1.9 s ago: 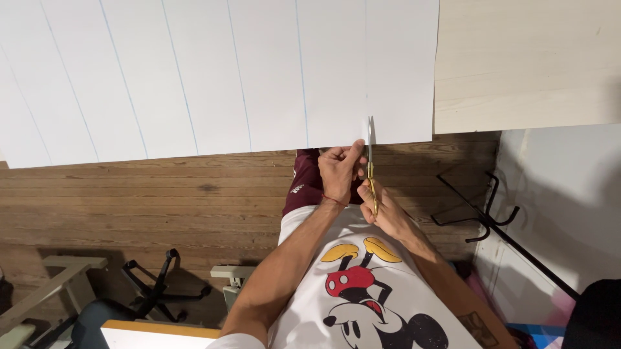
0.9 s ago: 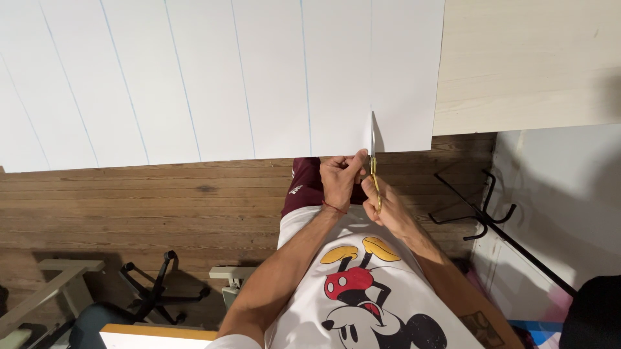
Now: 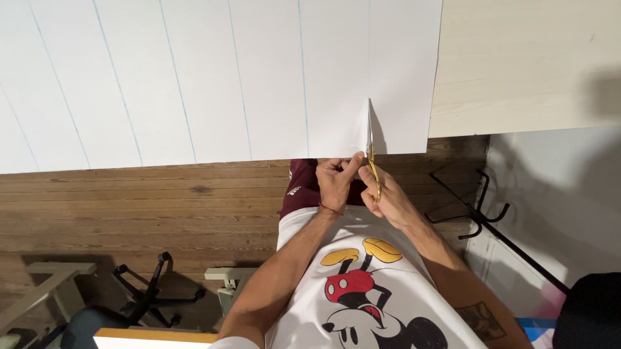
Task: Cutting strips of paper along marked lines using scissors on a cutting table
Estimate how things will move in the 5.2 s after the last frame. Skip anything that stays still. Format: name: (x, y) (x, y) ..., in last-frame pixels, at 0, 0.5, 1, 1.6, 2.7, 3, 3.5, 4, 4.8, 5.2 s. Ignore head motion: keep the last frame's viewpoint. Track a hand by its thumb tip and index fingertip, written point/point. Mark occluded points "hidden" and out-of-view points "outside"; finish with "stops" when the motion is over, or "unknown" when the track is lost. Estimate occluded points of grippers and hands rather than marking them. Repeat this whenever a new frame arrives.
gold-handled scissors: (372, 152) (370, 147) (371, 136) (370, 126) (372, 97) (372, 90) (374, 87) (373, 89) (373, 78) (372, 65)
white paper sheet with blue lines: (216, 80) (214, 79) (215, 75) (212, 70) (216, 71) (217, 71) (211, 63) (206, 64) (203, 65) (194, 68)
left hand: (360, 154)/(358, 164) (358, 157)/(357, 167) (359, 159)/(354, 177) (361, 158)/(353, 179) (360, 166)/(357, 178) (361, 167)/(360, 178) (377, 177)/(373, 152) (368, 178)/(375, 141) (360, 179)/(374, 142) (355, 181)/(376, 141)
right hand: (362, 164)/(356, 180) (364, 161)/(351, 168) (366, 149)/(352, 167) (363, 140)/(357, 157) (364, 112)/(359, 130) (364, 105)/(360, 125) (368, 99)/(362, 117) (367, 100)/(359, 121) (365, 89)/(357, 113) (362, 78)/(358, 99)

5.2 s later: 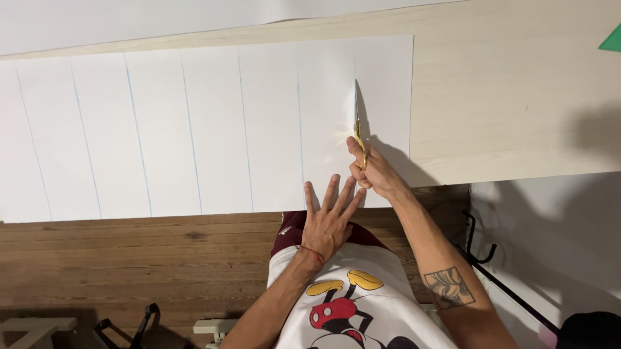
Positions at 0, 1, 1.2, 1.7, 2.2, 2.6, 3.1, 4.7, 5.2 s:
gold-handled scissors: (358, 126) (357, 100) (357, 92) (357, 86) (355, 77) (354, 74) (356, 59) hidden hidden
white paper sheet with blue lines: (206, 130) (204, 131) (203, 131) (202, 133) (201, 134) (198, 134) (196, 133) (198, 157) (198, 157)
left hand: (348, 226)/(365, 190) (340, 221)/(365, 190) (340, 220)/(365, 190) (339, 220)/(366, 190) (338, 220)/(365, 189) (337, 220)/(365, 189) (336, 219)/(363, 186) (275, 243)/(258, 218) (311, 213)/(287, 173)
right hand: (350, 137)/(347, 153) (348, 107)/(350, 125) (348, 99)/(349, 118) (347, 90)/(350, 111) (343, 83)/(348, 101) (344, 78)/(350, 99) (350, 60)/(351, 88) unknown

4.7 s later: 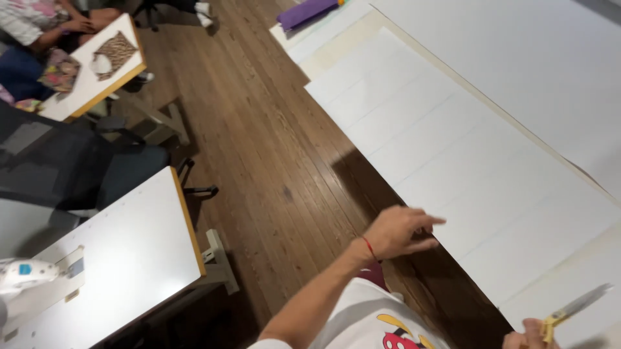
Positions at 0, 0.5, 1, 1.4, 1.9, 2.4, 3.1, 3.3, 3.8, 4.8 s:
gold-handled scissors: hidden hidden hidden (445, 322) (423, 288) (432, 286) (432, 286) (432, 286) (438, 287) (459, 275)
white paper sheet with blue lines: (454, 170) (454, 170) (454, 170) (443, 147) (432, 152) (426, 151) (430, 150) (428, 151) stops
left hand: (437, 243)/(444, 221) (484, 259)/(507, 223) (487, 218)/(492, 202) (446, 263)/(470, 262) (451, 254)/(451, 257) (445, 257)/(438, 263) (456, 262)/(447, 265) (451, 263)/(443, 266) (447, 269)/(439, 271) (442, 274)/(435, 275)

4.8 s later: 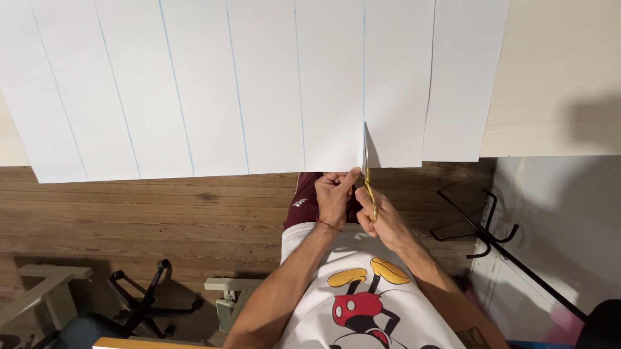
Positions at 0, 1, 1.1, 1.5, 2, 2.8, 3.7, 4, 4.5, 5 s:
gold-handled scissors: (367, 174) (372, 160) (367, 158) (364, 150) (372, 160) (364, 159) (365, 135) (364, 125) (364, 105) (362, 87)
white paper sheet with blue lines: (223, 87) (252, 89) (254, 98) (246, 87) (241, 94) (204, 80) stops
left hand: (358, 168)/(354, 175) (358, 175)/(360, 172) (356, 185)/(357, 178) (364, 181)/(369, 164) (358, 180)/(366, 162) (349, 179)/(364, 161) stops
right hand: (361, 184)/(350, 201) (366, 171)/(359, 186) (365, 166)/(365, 193) (364, 161)/(370, 184) (365, 175)/(355, 174) (361, 171)/(343, 178) (361, 150)/(353, 182) (361, 139)/(353, 172) (361, 120)/(353, 141) (357, 100)/(350, 119)

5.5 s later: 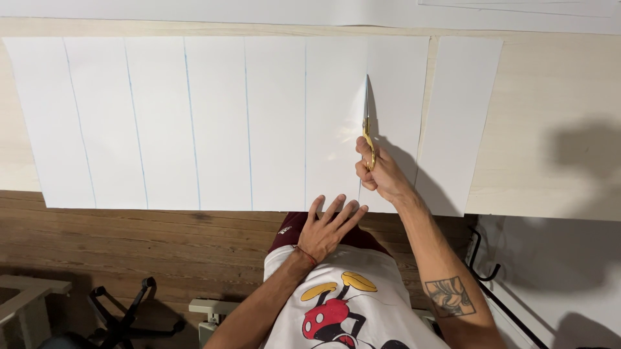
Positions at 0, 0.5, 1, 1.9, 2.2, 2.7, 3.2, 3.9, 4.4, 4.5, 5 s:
gold-handled scissors: (367, 124) (369, 103) (370, 80) (464, 188) (529, 229) (546, 248) (495, 232) (325, 247) (317, 244) (318, 241) (318, 234)
white paper sheet with blue lines: (220, 123) (222, 123) (223, 123) (201, 122) (201, 122) (201, 122) (201, 122) (197, 126) (188, 134) stops
white paper strip: hidden hidden (399, 114) (395, 133) (400, 126) (454, 130) (451, 143) stops
left hand: (346, 220)/(366, 209) (349, 220)/(366, 208) (347, 220)/(365, 209) (370, 209)/(378, 202) (372, 192)/(384, 179) (431, 216)/(444, 205) (434, 235)/(442, 211) (296, 208)/(296, 208) (298, 210)/(297, 207) (299, 207)/(298, 204) (299, 205)/(299, 203)
right hand: (362, 136)/(357, 153) (363, 114)/(359, 131) (365, 88)/(363, 108) (470, 209)/(440, 210) (545, 251)/(496, 241) (563, 273)/(514, 259) (513, 256)/(472, 253) (326, 267)/(324, 278) (315, 263)/(309, 274) (315, 261)/(310, 272) (314, 250)/(310, 265)

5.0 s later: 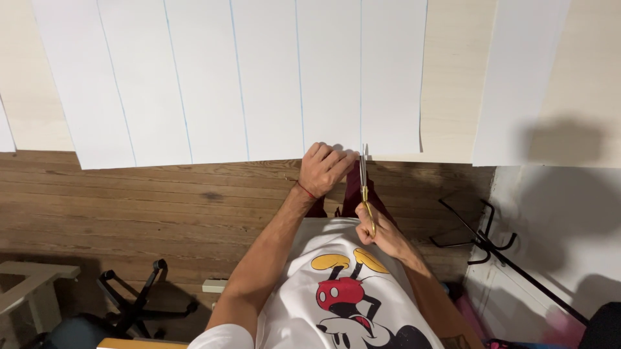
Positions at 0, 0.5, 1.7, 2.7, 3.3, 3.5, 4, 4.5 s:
gold-handled scissors: (365, 192) (365, 187) (363, 186) (365, 183) (364, 177) (364, 176) (365, 172) (366, 164)
left hand: (356, 157)/(355, 155) (355, 155)/(356, 153) (353, 157)/(354, 154) (358, 170)/(357, 165) (358, 173)/(356, 168) stops
right hand: (362, 208)/(357, 224) (362, 203)/(358, 218) (356, 204)/(353, 217) (361, 199)/(352, 212) (361, 193)/(348, 204) (361, 191)/(348, 201) (362, 187)/(350, 198) (365, 178)/(356, 193)

